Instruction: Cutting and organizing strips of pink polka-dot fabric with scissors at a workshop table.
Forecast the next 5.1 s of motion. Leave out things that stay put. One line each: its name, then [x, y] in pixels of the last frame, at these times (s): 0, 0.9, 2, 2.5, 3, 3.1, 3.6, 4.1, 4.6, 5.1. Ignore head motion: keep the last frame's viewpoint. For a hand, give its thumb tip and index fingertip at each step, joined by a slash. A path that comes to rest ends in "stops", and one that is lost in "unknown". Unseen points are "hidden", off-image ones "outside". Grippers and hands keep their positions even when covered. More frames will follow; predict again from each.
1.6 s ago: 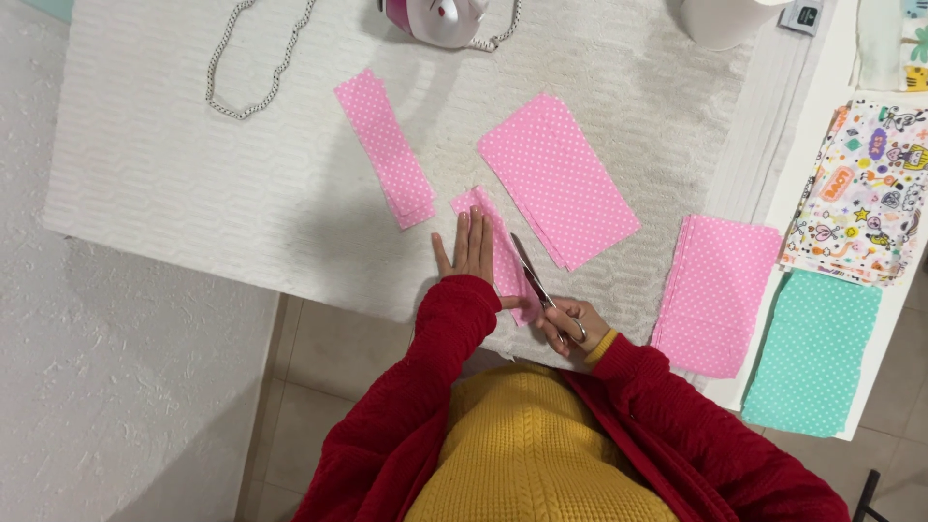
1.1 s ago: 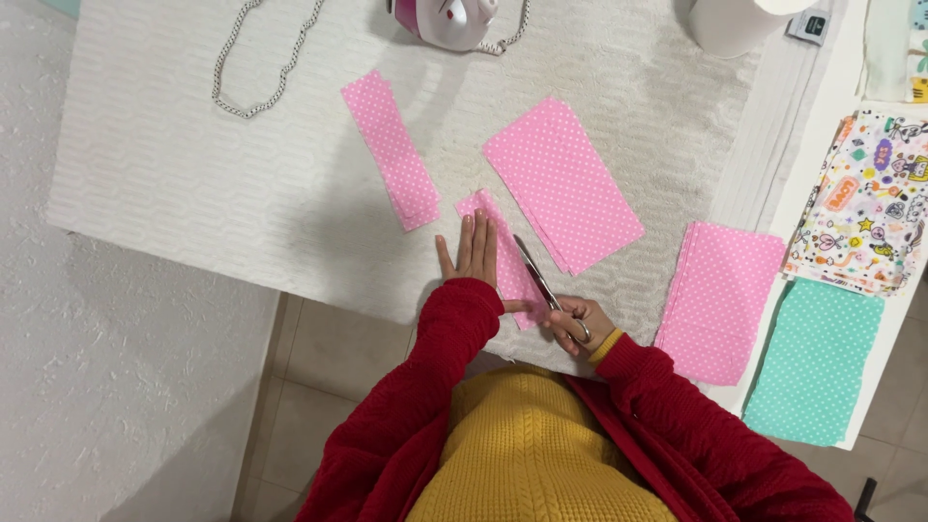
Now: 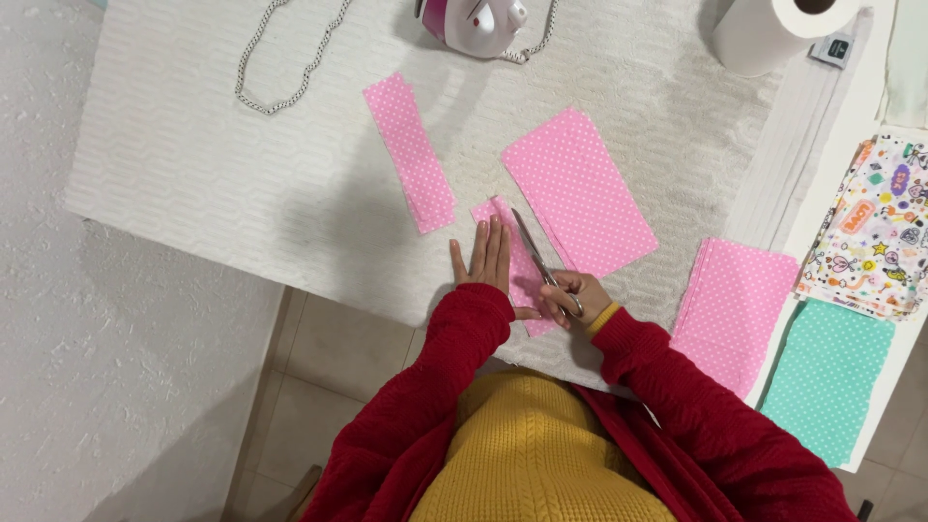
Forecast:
metal scissors: [545, 271] [536, 250] [591, 197] [602, 198] [594, 191] [595, 195] [597, 242] [575, 232] [567, 229] [568, 225]
folded pink polka-dot fabric strip: [518, 267] [518, 265] [512, 275] [420, 162] [402, 136] stops
left hand: [538, 322]/[501, 228] [538, 319]/[499, 226] [493, 232]/[481, 207] [404, 122]/[396, 82] [535, 214]/[546, 213] [544, 227]/[558, 225] [545, 231]/[560, 223] [553, 227]/[556, 218] [548, 234]/[556, 220] [543, 229]/[560, 206]
right hand: [543, 287]/[551, 305] [531, 275]/[543, 278] [599, 243]/[601, 214] [429, 208]/[448, 184] [599, 214]/[611, 214] [602, 210]/[614, 211] [605, 262]/[607, 253] [565, 245]/[582, 240] [565, 243]/[577, 240] [561, 245]/[574, 246]

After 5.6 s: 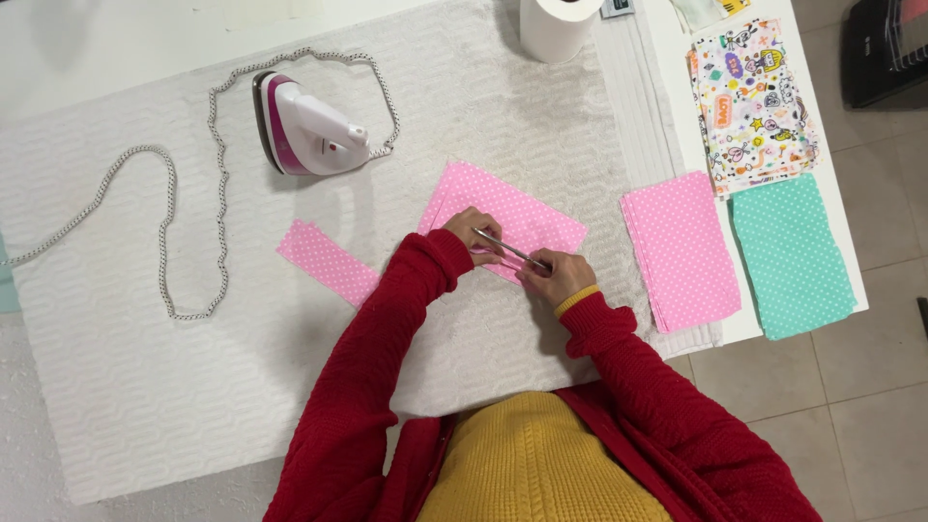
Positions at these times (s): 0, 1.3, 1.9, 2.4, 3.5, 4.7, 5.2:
metal scissors: [518, 254] [543, 226] [540, 289] [545, 309] [541, 344] [477, 307] [629, 296]
pink polka-dot fabric piece: [509, 222] [509, 234] [489, 330] [488, 345] [490, 344] [481, 333] [481, 329]
left hand: [496, 264]/[495, 240] [485, 239]/[480, 235] [434, 326]/[436, 323] [416, 347]/[429, 348] [460, 360]/[445, 350] [512, 328]/[448, 322] [534, 328]/[448, 318]
right hand: [519, 275]/[532, 266] [551, 247]/[563, 243] [551, 304]/[554, 289] [555, 312]/[549, 299] [574, 344]/[555, 336] [497, 321]/[491, 305] [663, 313]/[648, 312]

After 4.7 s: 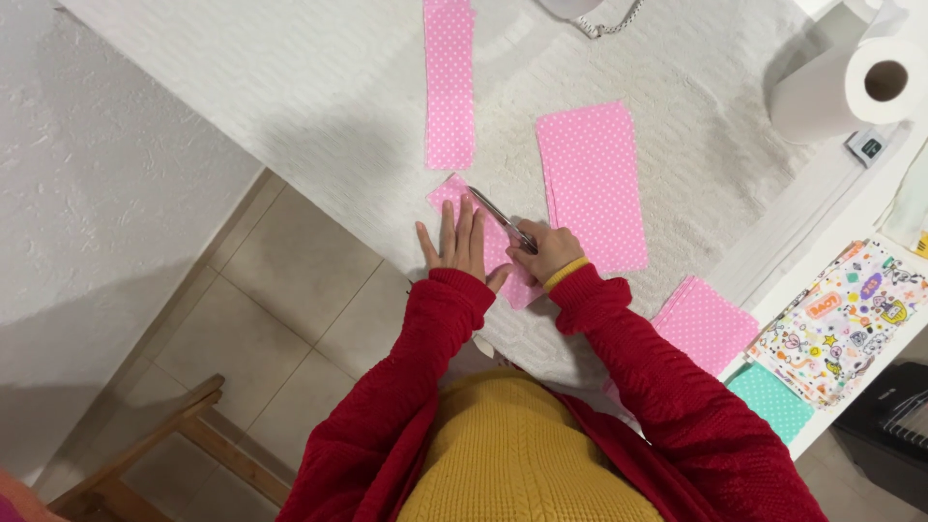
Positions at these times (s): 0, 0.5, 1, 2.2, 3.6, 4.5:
metal scissors: [506, 223] [608, 345] [582, 333] [571, 321] [558, 301] [540, 276]
left hand: [508, 268]/[474, 208] [521, 286]/[476, 205] stops
right hand: [509, 250]/[516, 235] [617, 381]/[604, 368] [604, 353]/[585, 369] [590, 336]/[569, 353] [569, 319]/[562, 336] [549, 296]/[550, 313]

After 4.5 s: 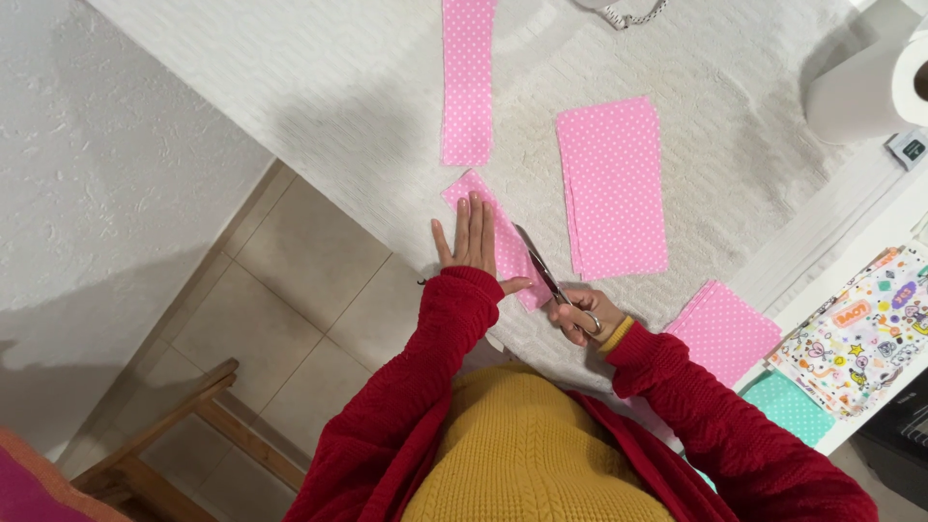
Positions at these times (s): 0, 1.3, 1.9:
metal scissors: [552, 284] [537, 255] [524, 232]
right hand: [561, 306]/[561, 322] [538, 271]/[546, 287] [524, 254]/[539, 266]

